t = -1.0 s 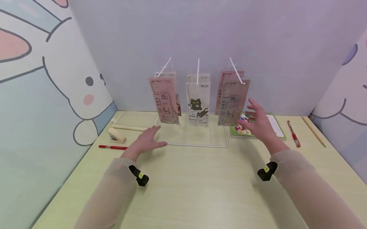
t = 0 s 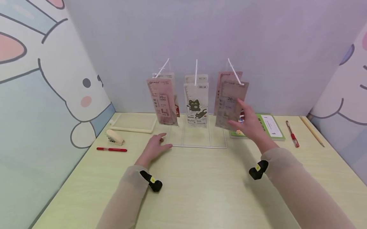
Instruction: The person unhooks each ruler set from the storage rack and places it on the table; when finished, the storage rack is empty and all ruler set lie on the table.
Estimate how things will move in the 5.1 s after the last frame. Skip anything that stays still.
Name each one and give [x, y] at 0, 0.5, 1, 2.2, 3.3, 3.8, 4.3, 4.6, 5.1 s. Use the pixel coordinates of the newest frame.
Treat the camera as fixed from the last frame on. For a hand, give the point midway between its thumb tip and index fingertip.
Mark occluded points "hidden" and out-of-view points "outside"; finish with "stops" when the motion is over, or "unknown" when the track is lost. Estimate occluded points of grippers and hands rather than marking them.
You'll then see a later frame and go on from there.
purple packaged ruler set: [231, 106] [235, 109] [237, 110] [241, 115] [251, 118] [266, 125] [279, 132] [288, 136] [302, 143]
right hand: [235, 110] [238, 108] [240, 109] [246, 115] [255, 118] [270, 121] [283, 125] [294, 128] [310, 135]

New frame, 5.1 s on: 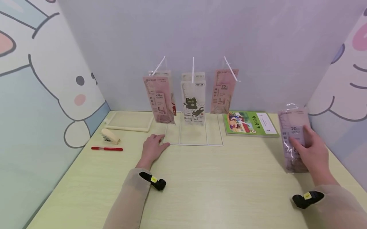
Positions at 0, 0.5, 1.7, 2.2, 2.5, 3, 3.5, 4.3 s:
purple packaged ruler set: [296, 139] [305, 147] [325, 170] [327, 174] stops
right hand: [303, 132] [314, 139] [334, 160] [335, 163] [336, 162] [337, 163] [338, 165] [314, 147]

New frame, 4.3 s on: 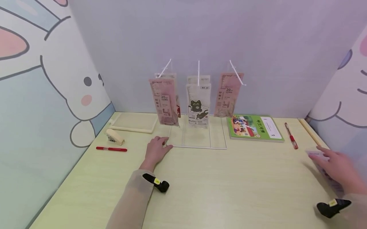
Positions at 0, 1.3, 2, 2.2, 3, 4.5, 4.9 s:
pink packaged ruler set: [228, 95] [228, 95] [228, 95] [228, 95] [231, 99] [242, 114] [244, 116]
right hand: [320, 152] [261, 124] [240, 97] [238, 94] [237, 90] [246, 103] [249, 105]

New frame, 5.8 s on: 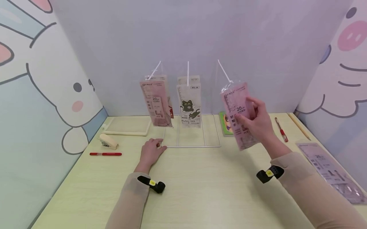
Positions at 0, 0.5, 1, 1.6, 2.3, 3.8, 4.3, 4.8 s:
pink packaged ruler set: [241, 116] [249, 119] [260, 131] [271, 145] [279, 160] [300, 176] stops
right hand: [245, 106] [253, 108] [263, 118] [272, 131] [276, 149] [299, 164] [301, 161] [281, 147]

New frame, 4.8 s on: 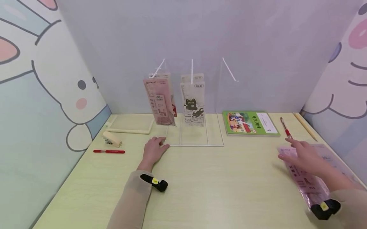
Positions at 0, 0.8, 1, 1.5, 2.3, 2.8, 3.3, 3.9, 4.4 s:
white ruler set with black cat print: [193, 104] [193, 104] [193, 104] [193, 104] [193, 104] [193, 104] [193, 104] [196, 108] [200, 110]
right hand: [286, 148] [249, 137] [242, 136] [223, 133] [201, 124] [197, 121] [193, 112] [196, 109] [201, 108]

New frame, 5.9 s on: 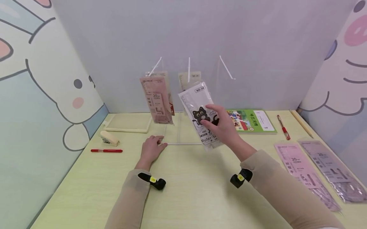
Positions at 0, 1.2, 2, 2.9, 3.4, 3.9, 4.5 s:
white ruler set with black cat print: [202, 116] [235, 140] [255, 153] [267, 165] stops
right hand: [205, 114] [236, 132] [253, 142] [262, 156] [264, 158] [265, 159] [258, 146]

